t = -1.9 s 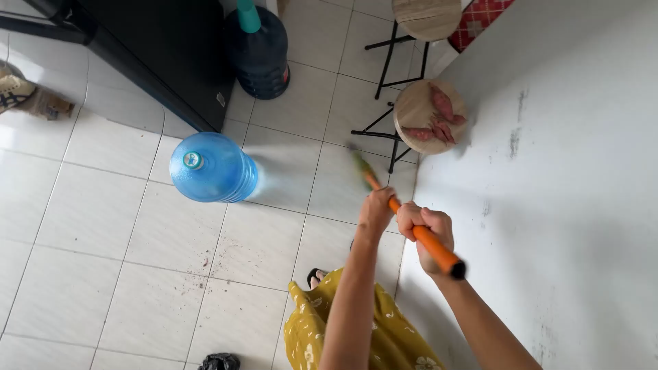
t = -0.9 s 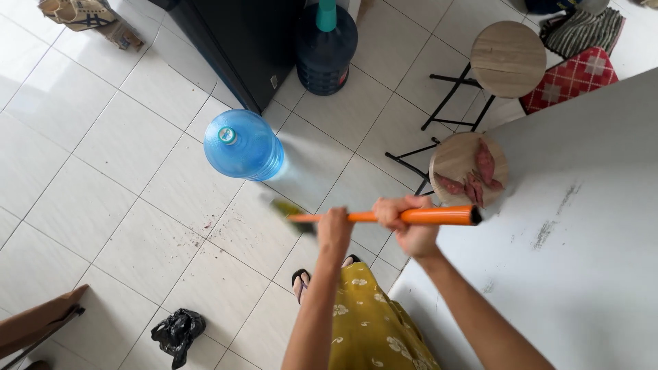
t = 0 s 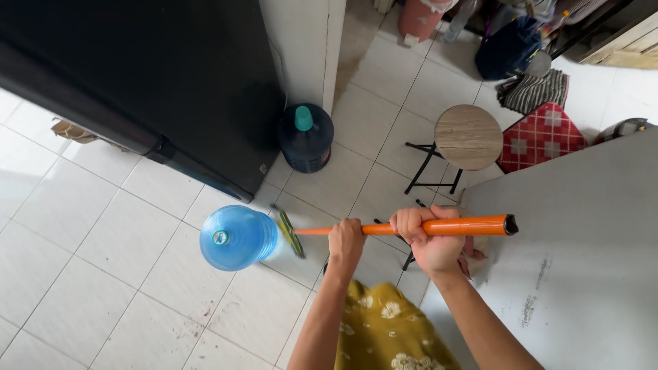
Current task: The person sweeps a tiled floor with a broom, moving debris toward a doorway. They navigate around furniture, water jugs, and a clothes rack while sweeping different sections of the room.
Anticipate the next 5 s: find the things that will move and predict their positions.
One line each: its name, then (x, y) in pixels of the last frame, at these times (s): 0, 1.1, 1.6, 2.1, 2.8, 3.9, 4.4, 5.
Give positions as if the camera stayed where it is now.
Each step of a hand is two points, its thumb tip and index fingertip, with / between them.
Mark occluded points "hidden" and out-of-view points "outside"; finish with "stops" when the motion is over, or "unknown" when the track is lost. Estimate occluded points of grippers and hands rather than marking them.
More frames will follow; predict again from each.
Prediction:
orange-handled broom: (339, 230) (269, 178) (267, 177) (274, 169) (293, 114) (295, 177) (299, 221) (291, 360)
left hand: (363, 236)/(356, 235) (283, 196)/(284, 194) (278, 191)/(283, 190) (284, 184)/(290, 182) (308, 136)/(307, 139) (299, 191)/(294, 177) (309, 216)/(311, 219) (310, 338)/(313, 338)
right hand: (436, 208)/(431, 238) (260, 146)/(275, 174) (253, 173)/(261, 190) (265, 139)/(280, 160) (269, 91)/(282, 129) (287, 204)/(307, 210) (297, 266)/(316, 266) outside

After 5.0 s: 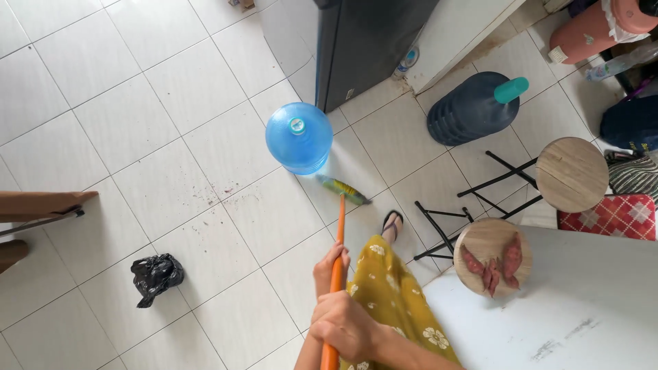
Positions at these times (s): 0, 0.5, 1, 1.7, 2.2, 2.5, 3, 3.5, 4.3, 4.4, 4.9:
orange-handled broom: (338, 257) (352, 239) (282, 261) (292, 226) (281, 218) (258, 222) (248, 218) (261, 207) (302, 181) (315, 178) (372, 168)
left hand: (345, 254)/(347, 256) (363, 239)/(360, 236) (285, 263)/(290, 260) (301, 231)/(305, 225) (301, 210)/(296, 215) (271, 211)/(275, 213) (263, 214)/(267, 214) (277, 205)/(279, 207) (316, 188)/(316, 184) (327, 186)/(328, 184) (365, 179)/(364, 181)
right hand: (317, 326)/(337, 337) (344, 257)/(350, 287) (287, 301)/(294, 326) (335, 244)/(332, 276) (307, 221)/(314, 252) (258, 223)/(273, 250) (237, 224)/(254, 256) (262, 211)/(276, 237) (351, 151)/(345, 186) (369, 147)/(366, 182) (434, 141)/(432, 173)

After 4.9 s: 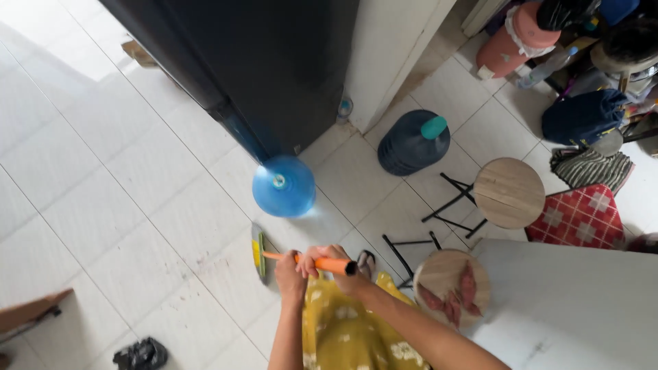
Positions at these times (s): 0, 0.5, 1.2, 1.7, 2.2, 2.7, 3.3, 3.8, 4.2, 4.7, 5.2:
orange-handled broom: (289, 258) (307, 225) (312, 211) (301, 224) (291, 234) (266, 263) (235, 274) (232, 268) (210, 274) (206, 296) (91, 250)
left hand: (298, 256)/(301, 254) (314, 229)/(313, 231) (341, 207)/(337, 211) (329, 216)/(327, 222) (318, 221)/(319, 228) (290, 249)/(291, 251) (268, 251)/(272, 257) (267, 246)/(270, 253) (246, 247)/(253, 256) (234, 271)/(245, 274) (136, 213)/(153, 213)
right hand: (316, 246)/(319, 276) (340, 193)/(342, 218) (366, 164)/(370, 185) (350, 185)/(357, 205) (337, 201)/(343, 225) (290, 247)/(298, 274) (241, 261)/(255, 287) (233, 253)/(246, 280) (202, 244)/(231, 260) (160, 253)/(185, 261) outside/(31, 206)

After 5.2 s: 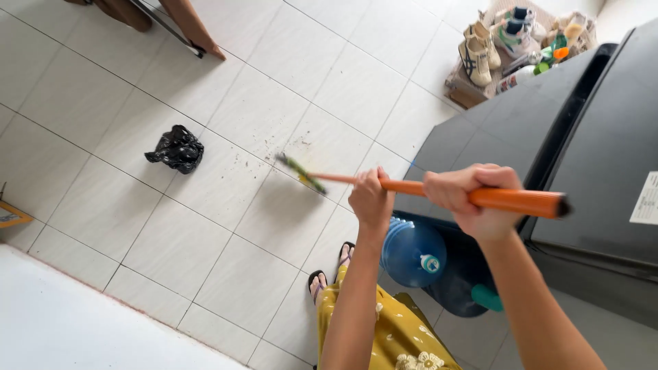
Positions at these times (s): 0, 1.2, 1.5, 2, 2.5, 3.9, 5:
orange-handled broom: (362, 182) (438, 121) (427, 101) (455, 46) (445, 7) outside (477, 12)
left hand: (379, 170)/(381, 185) (462, 129)/(456, 140) (432, 122)/(431, 135) (475, 85)/(469, 97) (453, 46)/(450, 62) (479, 34)/(469, 42) (467, 60)/(458, 71)
right hand: (485, 174)/(478, 213) (609, 18)/(605, 72) (507, 47)/(517, 82) outside outside outside outside/(559, 3)

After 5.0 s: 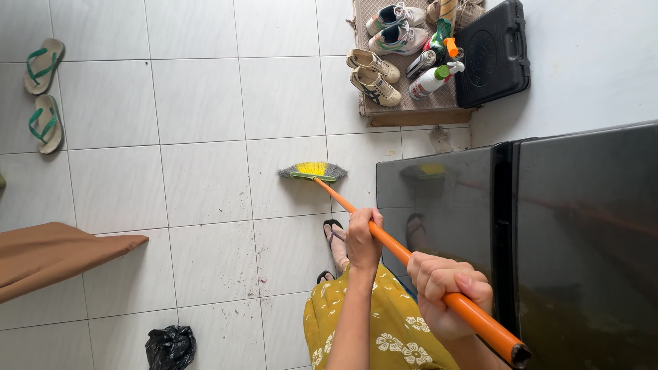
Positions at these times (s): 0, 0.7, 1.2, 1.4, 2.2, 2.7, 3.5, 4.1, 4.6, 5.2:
orange-handled broom: (358, 216) outside outside outside (240, 325) outside outside outside outside outside
black plastic bag: (171, 347) (171, 347) (171, 347) (171, 347) (171, 347) (171, 347) (171, 347) outside outside outside
left hand: (375, 211)/(374, 224) (333, 310)/(335, 323) (284, 348)/(288, 361) (263, 307)/(274, 315) (285, 248)/(293, 264) outside outside outside outside outside
right hand: (460, 275)/(446, 304) outside outside outside outside outside outside outside outside outside

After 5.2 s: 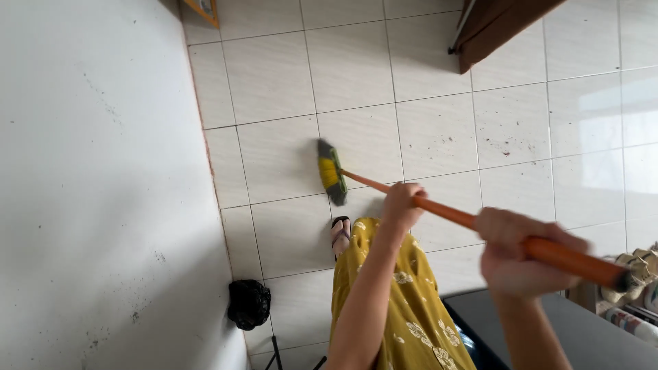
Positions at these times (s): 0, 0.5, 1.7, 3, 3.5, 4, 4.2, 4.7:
orange-handled broom: (395, 192) (305, 261) (497, 275) (406, 143) (364, 91) outside outside outside
left hand: (417, 199)/(417, 207) (313, 256)/(316, 265) (485, 271)/(476, 279) (401, 167)/(390, 176) (355, 139)/(351, 137) (358, 76)/(351, 87) (268, 78)/(260, 64) (365, 73)/(352, 67)
right hand: (593, 244)/(517, 258) (401, 289)/(386, 317) outside (543, 188)/(501, 209) (542, 103)/(500, 133) outside outside outside

